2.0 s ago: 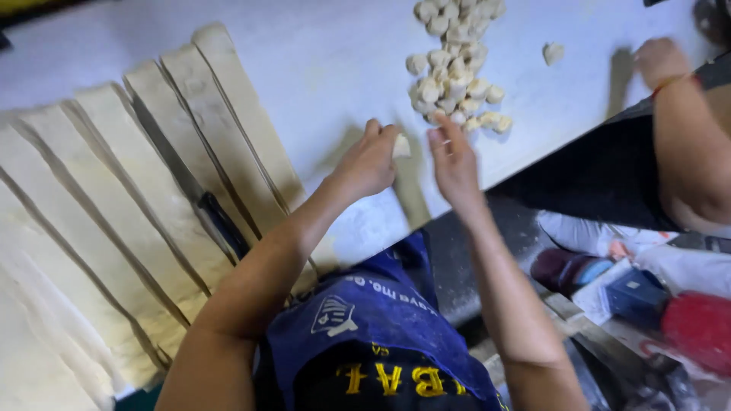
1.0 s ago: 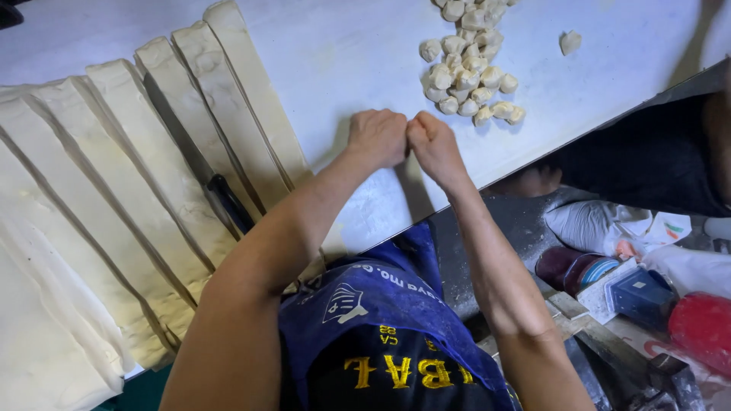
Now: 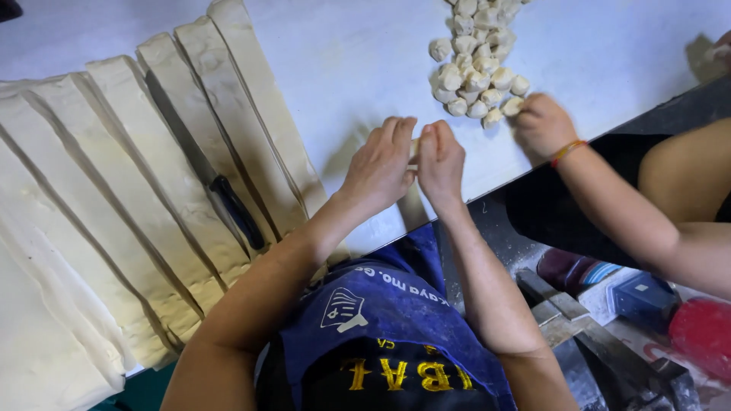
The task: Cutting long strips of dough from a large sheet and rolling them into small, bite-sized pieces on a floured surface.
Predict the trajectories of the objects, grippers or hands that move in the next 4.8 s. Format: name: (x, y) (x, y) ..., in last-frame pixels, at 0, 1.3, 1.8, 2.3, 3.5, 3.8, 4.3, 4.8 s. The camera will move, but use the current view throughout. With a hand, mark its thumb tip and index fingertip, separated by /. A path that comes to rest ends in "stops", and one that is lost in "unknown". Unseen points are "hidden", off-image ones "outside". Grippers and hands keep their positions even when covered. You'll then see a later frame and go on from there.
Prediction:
long dough strip: (280, 120) (280, 120) (280, 120) (280, 120) (280, 120) (280, 120) (280, 129) (288, 142)
short dough stub: (413, 152) (418, 149) hidden hidden (555, 29) hidden hidden hidden
left hand: (408, 170)/(413, 129) (419, 159)/(420, 143) (400, 161)/(416, 203) (460, 168)/(464, 196) (545, 50)/(546, 5) (457, 92)/(465, 78) (294, 277)/(302, 258) (222, 24)/(227, 21)
right hand: (434, 127)/(426, 143) (439, 131)/(423, 142) (411, 178)/(408, 180) (481, 156)/(470, 173) (554, 64)/(563, 46) (563, 38)/(571, 19) (236, 37)/(206, 15) (262, 60)/(244, 27)

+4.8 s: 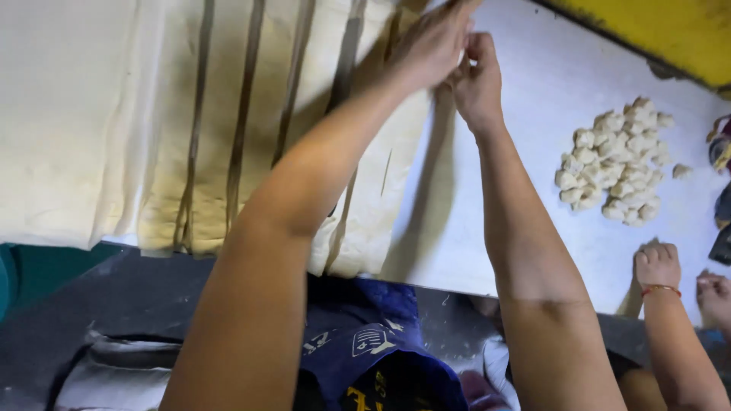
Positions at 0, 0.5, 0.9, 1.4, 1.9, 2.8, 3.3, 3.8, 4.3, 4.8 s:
long dough strip: (397, 143) (387, 166) (398, 258) (524, 233) (494, 224) (493, 168) (477, 191) (480, 200) (404, 196) (389, 184)
left hand: (464, 30)/(466, 31) (471, 110)/(473, 119) (643, 306)/(646, 299) (463, 240)/(453, 206) (482, 183)/(489, 155) (513, 119)/(501, 112) (486, 170)/(472, 151) (548, 251)/(528, 230) (483, 251)/(491, 229) (461, 239)/(459, 214)
right hand: (448, 73)/(463, 43) (406, 187)/(430, 153) (398, 282)/(394, 245) (583, 329)/(597, 285) (469, 203)/(482, 176) (509, 139)/(522, 123) (472, 211)/(496, 189) (555, 257)/(566, 243) (476, 262)/(487, 236) (478, 246)/(501, 227)

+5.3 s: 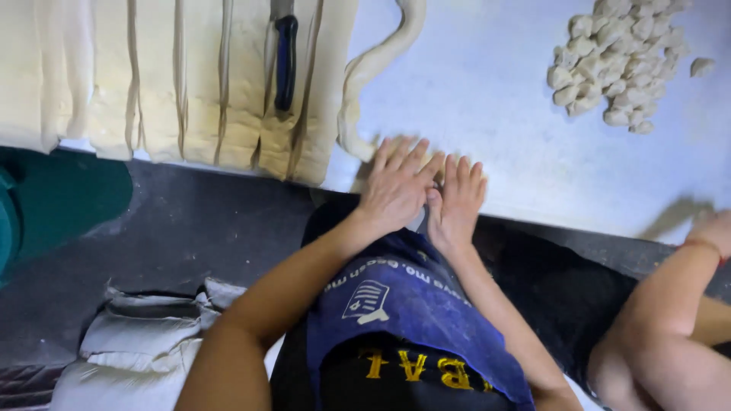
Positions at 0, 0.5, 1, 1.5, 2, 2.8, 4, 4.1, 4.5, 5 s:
long dough strip: (349, 126) (351, 140) (350, 126) (350, 122) (352, 125) (347, 125) (349, 123) (352, 122) (354, 113) (353, 108)
small dough piece: hidden hidden hidden hidden hidden (485, 206) (542, 134) stops
small dough piece: hidden hidden hidden hidden hidden hidden hidden hidden (463, 250) (531, 146)
left hand: (428, 181)/(438, 152) (442, 141)/(439, 109) (479, 155)/(481, 125) (468, 183)/(473, 153) (452, 202)/(460, 164) (469, 200)/(471, 183) (458, 190)/(458, 174) (457, 192)/(459, 173) (475, 148)/(465, 150) (449, 185)/(453, 161)
right hand: (426, 186)/(452, 155) (467, 131)/(477, 104) (474, 158)/(486, 132) (475, 183)/(478, 157) (482, 200)/(485, 173) (496, 198)/(493, 185) (499, 164)/(493, 165) (478, 167)/(469, 176) (465, 231)/(461, 231) (468, 156)/(460, 171)

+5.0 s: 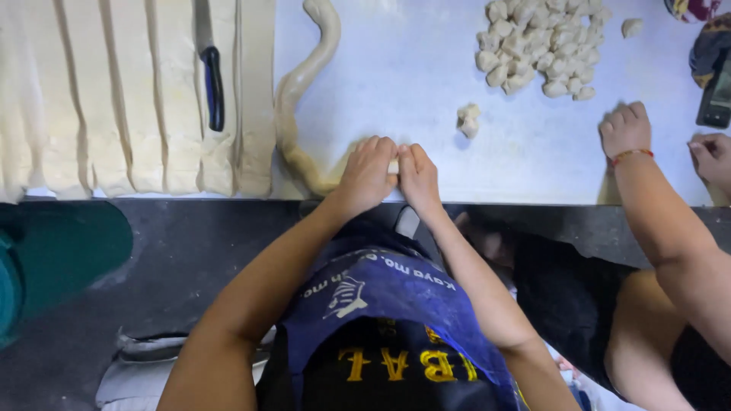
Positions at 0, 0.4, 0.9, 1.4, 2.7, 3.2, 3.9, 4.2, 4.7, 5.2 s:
long dough strip: (287, 120) (292, 120) (288, 115) (288, 120) (292, 103) (285, 99) (287, 91) stops
small dough piece: hidden (407, 231) (460, 75) stops
small dough piece: hidden hidden hidden (455, 114) (462, 95) stops
left hand: (394, 178)/(392, 155) (415, 139)/(407, 136) (402, 177)/(401, 160) (389, 175)/(388, 149) (406, 147)/(402, 151) (368, 171)/(365, 150) (358, 162)/(356, 147) (378, 170)/(372, 155) (362, 163)/(356, 133) (378, 167)/(370, 168)
right hand: (405, 147)/(404, 164) (413, 192)/(403, 199) (408, 145)/(406, 161) (438, 139)/(446, 126) (418, 163)/(409, 179) (375, 142)/(375, 154) (414, 122)/(414, 118) (376, 136)/(378, 151) (421, 121)/(432, 102) (368, 137)/(373, 149)

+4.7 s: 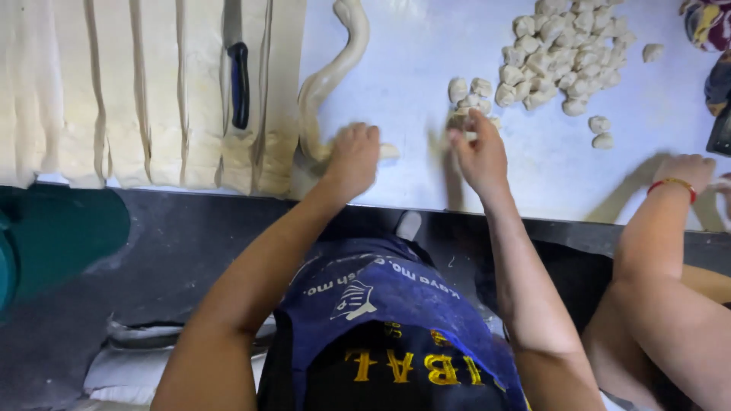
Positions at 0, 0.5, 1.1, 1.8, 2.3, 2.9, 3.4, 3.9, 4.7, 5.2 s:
long dough strip: (311, 91) (311, 88) (338, 89) (318, 62) (331, 63) (327, 59) (332, 57) (330, 57) (335, 53) (340, 46)
left hand: (377, 166)/(374, 136) (395, 173)/(386, 173) (444, 175)/(430, 140) (382, 158)/(388, 133) (416, 128)/(411, 123) (373, 140)/(386, 118) (407, 132)/(401, 117) (368, 141)/(378, 120) (360, 128)/(369, 102) (391, 106)/(388, 101)
right hand: (442, 131)/(455, 113) (389, 143)/(391, 154) (533, 211)/(546, 200) (403, 130)/(399, 147) (349, 150)/(336, 150) (402, 108)/(392, 125) (370, 127)/(388, 117) (391, 112)/(382, 128) (387, 105)/(378, 119) (355, 124)/(360, 130)

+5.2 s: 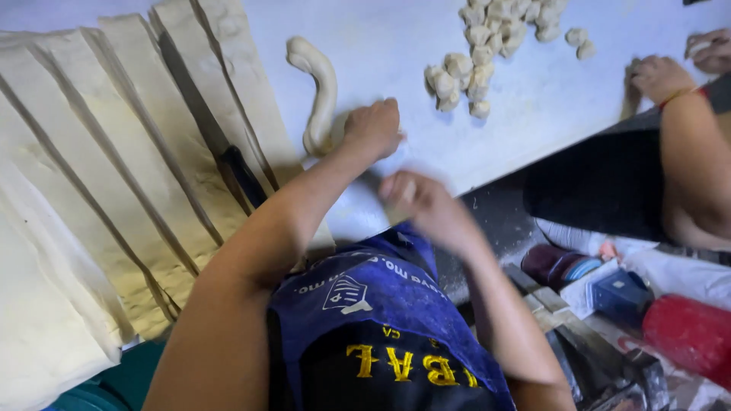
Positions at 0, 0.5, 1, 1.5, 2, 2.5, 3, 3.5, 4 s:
long dough strip: (323, 105) (323, 111) (325, 116) (341, 148) (357, 159) (364, 169) (354, 157) (359, 161) (351, 160)
small dough piece: hidden hidden hidden hidden hidden hidden (499, 127) (475, 123) (475, 123)
left hand: (395, 134)/(390, 130) (377, 166)/(374, 152) (409, 174)/(403, 139) (353, 131)/(342, 92) (421, 182)/(424, 164) (443, 189)/(434, 181) (417, 184)/(420, 157) (428, 186)/(426, 173) (422, 162)/(423, 149)
right hand: (390, 185)/(395, 185) (384, 135)/(383, 149) (421, 144)/(431, 115) (397, 173)/(399, 155) (445, 172)/(440, 161) (453, 162)/(449, 174) (468, 156)/(495, 150) (442, 155)/(435, 171) (505, 153)/(539, 150)

